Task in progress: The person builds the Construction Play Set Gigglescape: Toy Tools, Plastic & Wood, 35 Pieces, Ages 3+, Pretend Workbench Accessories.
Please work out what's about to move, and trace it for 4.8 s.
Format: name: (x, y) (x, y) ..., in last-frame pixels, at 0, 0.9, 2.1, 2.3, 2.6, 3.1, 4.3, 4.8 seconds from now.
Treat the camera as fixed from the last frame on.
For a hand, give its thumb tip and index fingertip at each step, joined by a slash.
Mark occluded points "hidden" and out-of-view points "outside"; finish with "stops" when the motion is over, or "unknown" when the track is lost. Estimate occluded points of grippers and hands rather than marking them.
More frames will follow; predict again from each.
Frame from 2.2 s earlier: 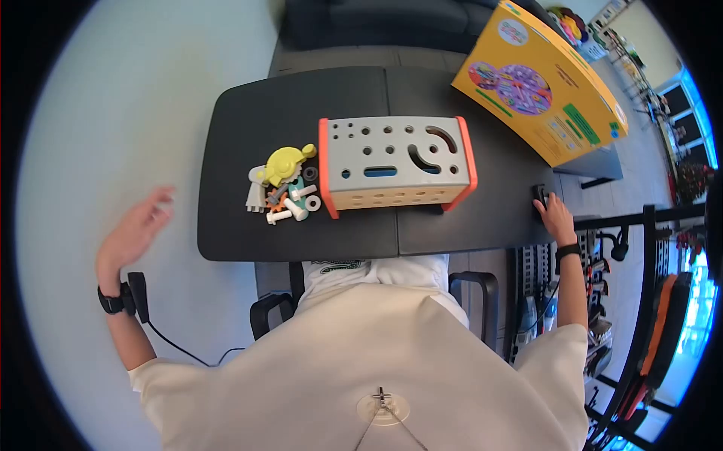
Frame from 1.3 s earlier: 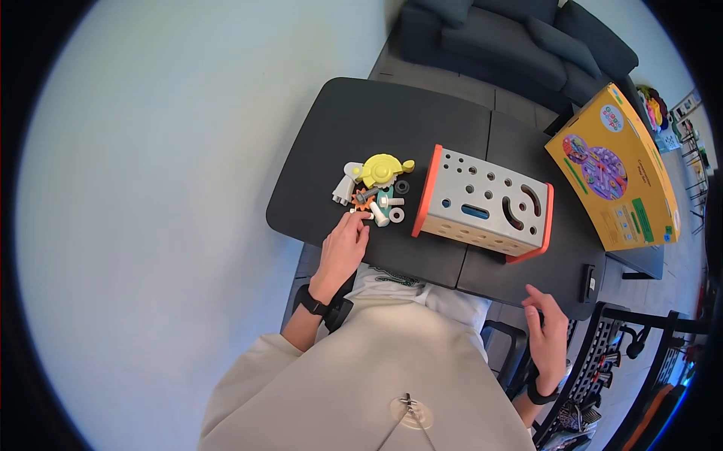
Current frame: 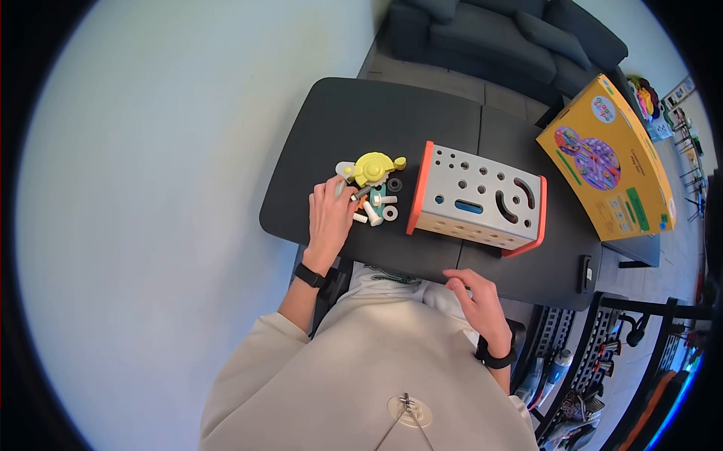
wooden toy toolbox with orange ends: (477, 198) (477, 198) (477, 198) (477, 198) (477, 198) (477, 198) (490, 218) (484, 241)
gray toy bolt: (361, 193) (360, 192) (487, 250) (488, 249) (489, 249) (492, 242) (538, 227) (497, 245)
left hand: (352, 201)/(352, 186) (354, 204)/(354, 192) (415, 254)/(417, 232) (409, 251)/(411, 228) (402, 243)/(405, 225) (403, 245)/(398, 221) (447, 237)/(483, 215) (497, 175)/(507, 147)
right hand: (454, 279)/(448, 270) (452, 280)/(447, 271) (484, 265)/(486, 245) (485, 265)/(486, 244) (488, 260)/(495, 240) (494, 250)/(532, 238) (550, 229)/(556, 222) (520, 239)/(505, 268)

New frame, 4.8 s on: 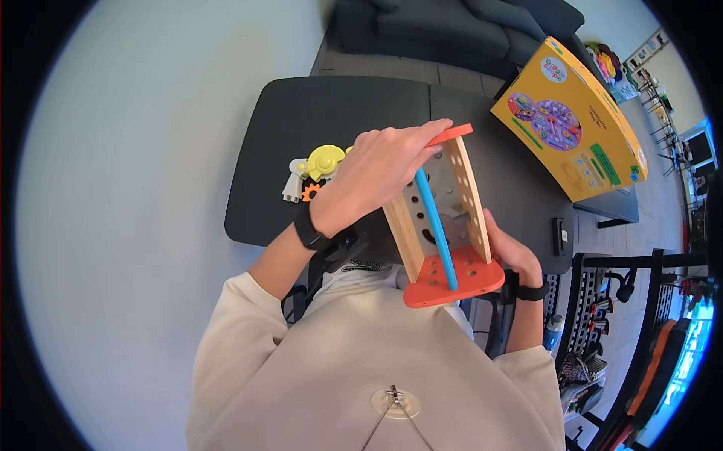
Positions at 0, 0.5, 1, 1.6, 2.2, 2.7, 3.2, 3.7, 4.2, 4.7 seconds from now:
wooden toy toolbox with orange ends: (441, 214) (436, 213) (434, 198) (432, 192) stops
gray toy bolt: (461, 219) (454, 231) (452, 224) (448, 220) stops
black toy nut: (349, 174) (349, 174) (349, 174) (354, 174) (423, 208) (430, 212) (437, 216) stops
left hand: (439, 144)/(446, 116) (453, 141)/(455, 133) (385, 112)/(390, 106) (347, 175)/(349, 164) (418, 213)/(422, 198) (424, 217)/(429, 207) (432, 220)/(428, 207) (432, 221)/(428, 209) (435, 223)/(427, 211) (442, 220)/(433, 210)
right hand: (483, 209)/(473, 241) (473, 217)/(451, 237) (456, 240)/(458, 234) (453, 240)/(459, 238) (462, 221)/(461, 221) (461, 222)/(457, 215) (460, 224)/(457, 216) (459, 226)/(455, 216) (459, 224)/(455, 217) (465, 217)/(458, 219)

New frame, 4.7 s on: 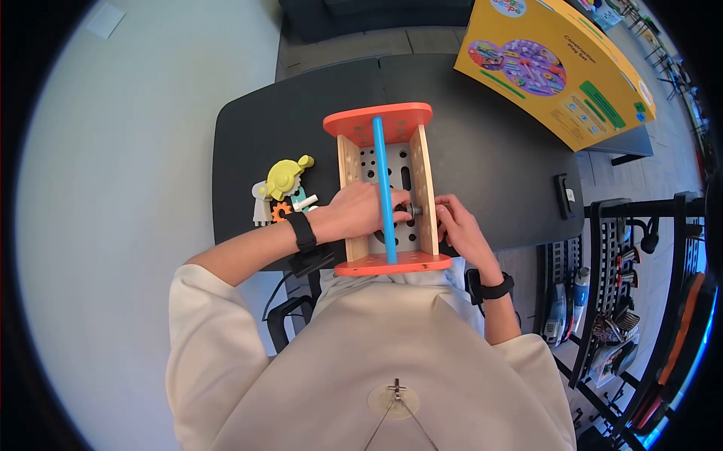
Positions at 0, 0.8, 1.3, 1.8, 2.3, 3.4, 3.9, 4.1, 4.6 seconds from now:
left hand: (409, 215)/(400, 204) (407, 218)/(397, 202) (403, 221)/(396, 202) (387, 206)/(398, 198) (391, 205)/(401, 195) (391, 210)/(405, 198) (396, 207)/(405, 195) (391, 211)/(405, 198) (393, 207)/(412, 196)

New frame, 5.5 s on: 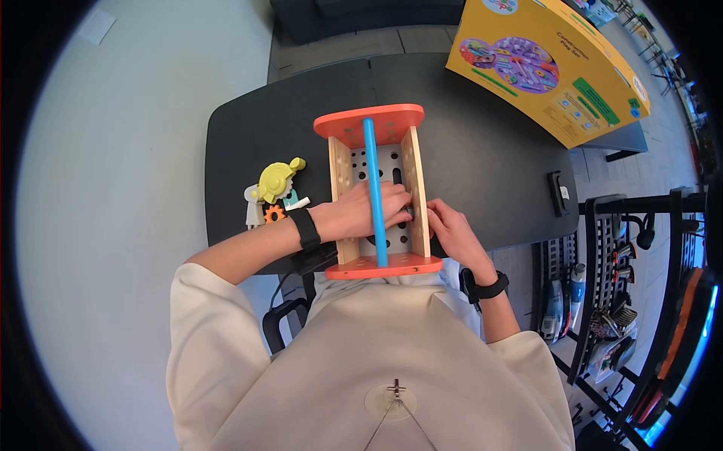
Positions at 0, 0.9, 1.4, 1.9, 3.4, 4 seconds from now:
wooden toy toolbox with orange ends: (377, 192) (377, 192) (377, 189) (391, 177) (379, 163) (379, 163)
left hand: (407, 215)/(399, 204) (363, 199)/(369, 182) (359, 228)/(341, 186) (363, 214)/(362, 178) (281, 249)/(275, 230) (274, 226)/(263, 208)
right hand: (425, 206)/(423, 210) (431, 199)/(428, 204) (428, 204)/(424, 217) (431, 205)/(448, 164) (383, 242)/(368, 221) (299, 250)/(286, 241)

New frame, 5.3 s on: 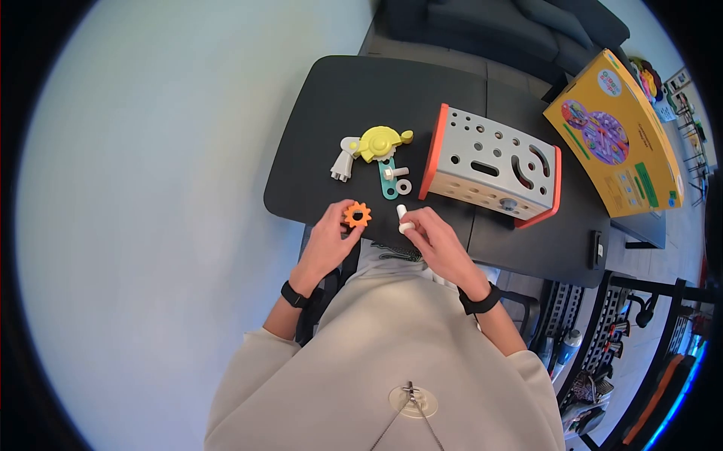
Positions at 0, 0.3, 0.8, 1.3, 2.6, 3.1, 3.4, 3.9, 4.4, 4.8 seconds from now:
orange toy gear: (357, 214) (377, 211) (422, 213) (448, 210) (469, 221) (474, 214) (471, 214) (473, 210) (476, 199) (478, 197)
white toy bolt: (403, 219) (412, 222) (435, 224) (454, 222) (471, 212) (476, 205) stops
white toy bolt: (368, 188) (368, 188) (368, 188) (368, 188) (370, 174) stops
left hand: (361, 224)/(352, 199) (378, 222)/(371, 195) (422, 223)/(430, 198) (441, 221)/(450, 193) (366, 187)/(368, 174) (397, 195)/(406, 175) (452, 222)/(461, 178) (466, 215)/(476, 165) (467, 202)/(473, 167) (466, 200)/(472, 169)
right hand: (407, 228)/(405, 219) (416, 233)/(415, 223) (438, 234)/(438, 224) (455, 232)/(459, 222) (466, 229)/(475, 211) (472, 223)/(479, 205) (471, 223)/(477, 205) (471, 220)/(480, 203) (476, 212)/(487, 196) (477, 208)/(488, 195)

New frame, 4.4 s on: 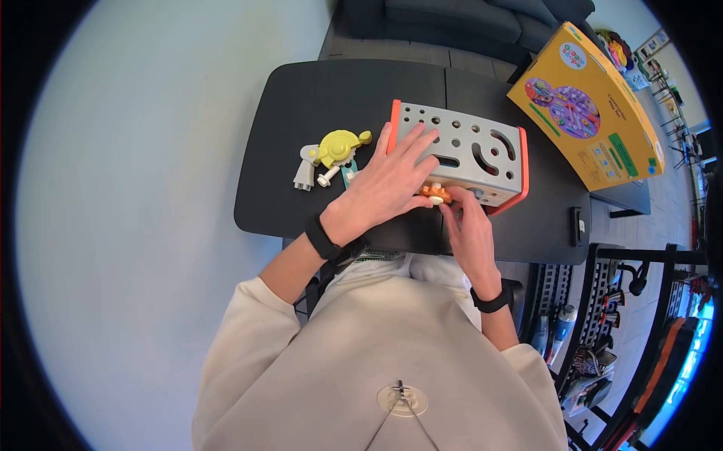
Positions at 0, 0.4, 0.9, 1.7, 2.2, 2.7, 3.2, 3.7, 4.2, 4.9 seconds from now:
wooden toy toolbox with orange ends: (456, 157) (456, 156) (456, 154) (456, 150) (457, 149) (460, 152) (459, 151) (460, 152) (456, 154) (458, 188)
white toy bolt: (328, 176) (328, 176) (328, 176) (328, 176) (328, 176) (326, 176) (367, 149) (382, 137) (390, 124) (399, 192)
left hand: (429, 198)/(431, 161) (428, 195)/(431, 163) (429, 193)/(431, 162) (396, 173)/(384, 146) (394, 183)/(389, 153) (321, 185)/(316, 169) (359, 157)/(356, 138) (375, 141)/(377, 122) (386, 144)/(385, 112) (375, 197)/(382, 181)
right hand: (441, 206)/(450, 188) (442, 202)/(452, 187) (444, 198)/(454, 185) (465, 196)/(466, 163) (473, 188)/(470, 162) (480, 192)/(476, 166) (480, 193)/(479, 165) (481, 193)/(478, 165) (493, 191)/(489, 129) (479, 155)/(473, 161)

